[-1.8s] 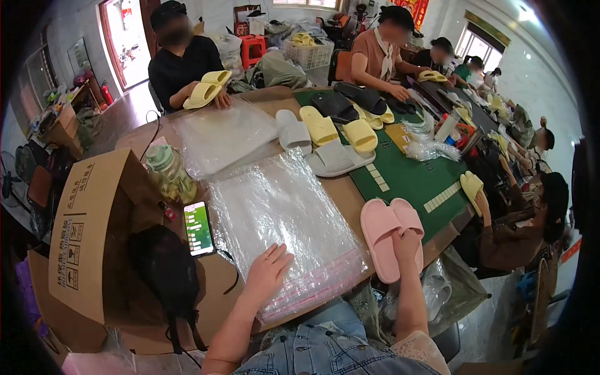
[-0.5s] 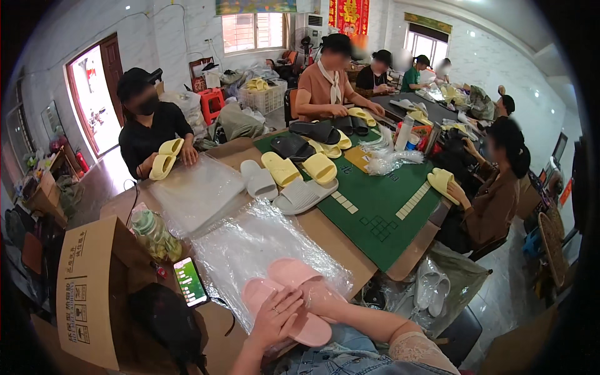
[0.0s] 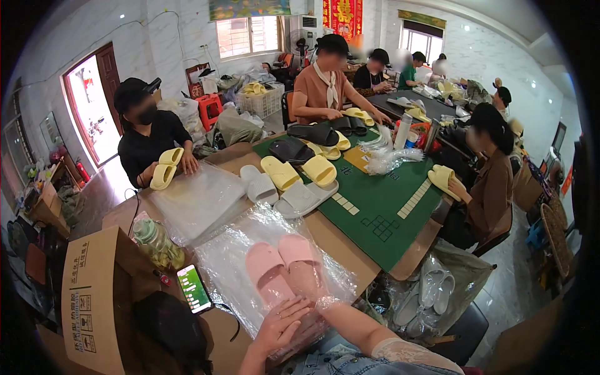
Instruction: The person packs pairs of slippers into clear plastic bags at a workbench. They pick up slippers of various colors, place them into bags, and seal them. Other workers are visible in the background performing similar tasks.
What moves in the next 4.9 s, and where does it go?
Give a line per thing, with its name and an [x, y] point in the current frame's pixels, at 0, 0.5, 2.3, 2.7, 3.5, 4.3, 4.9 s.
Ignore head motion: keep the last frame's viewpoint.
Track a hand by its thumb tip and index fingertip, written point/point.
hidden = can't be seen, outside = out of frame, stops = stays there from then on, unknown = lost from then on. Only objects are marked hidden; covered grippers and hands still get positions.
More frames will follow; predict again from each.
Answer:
left hand: [299, 323]/[309, 310] [293, 326]/[301, 311] [276, 304]/[250, 285] stops
right hand: [281, 268]/[291, 277] [279, 274]/[291, 272] [290, 293]/[290, 280] stops

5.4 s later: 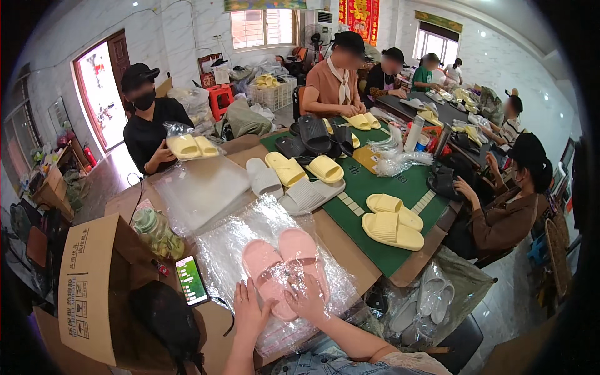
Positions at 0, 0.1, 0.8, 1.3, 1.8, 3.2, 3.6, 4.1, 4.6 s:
pair of pink slippers: [285, 269] [285, 269] [285, 269] [285, 269] [285, 269] [290, 275] [397, 274] [394, 299] [388, 307]
clear plastic bag: [282, 269] [282, 269] [282, 269] [282, 269] [282, 269] [288, 272] [397, 269] [396, 299] [389, 307]
right hand: [287, 293]/[290, 280] [287, 292]/[290, 280] [287, 292]/[290, 279] [287, 292]/[290, 279] [288, 292]/[290, 277] [289, 278]/[297, 277] [406, 284]/[406, 285] [409, 291]/[413, 290] [414, 290]/[417, 288]

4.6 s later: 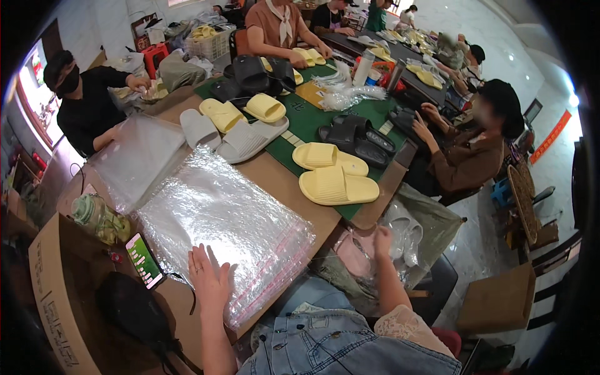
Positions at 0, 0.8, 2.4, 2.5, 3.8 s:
pair of yellow slippers: [335, 174] [306, 191] [261, 276] [262, 276] [241, 271]
clear plastic bag: [225, 225] [225, 225] [214, 231] [214, 231] [215, 237]
left hand: [223, 267]/[199, 247] [251, 283]/[238, 258] [244, 276]/[228, 251] [244, 277]/[230, 252] [252, 279]/[257, 266]
right hand: [375, 228]/[377, 226] [323, 185]/[328, 180] [281, 268]/[292, 264] [282, 269]/[293, 265] [259, 267]/[266, 260]

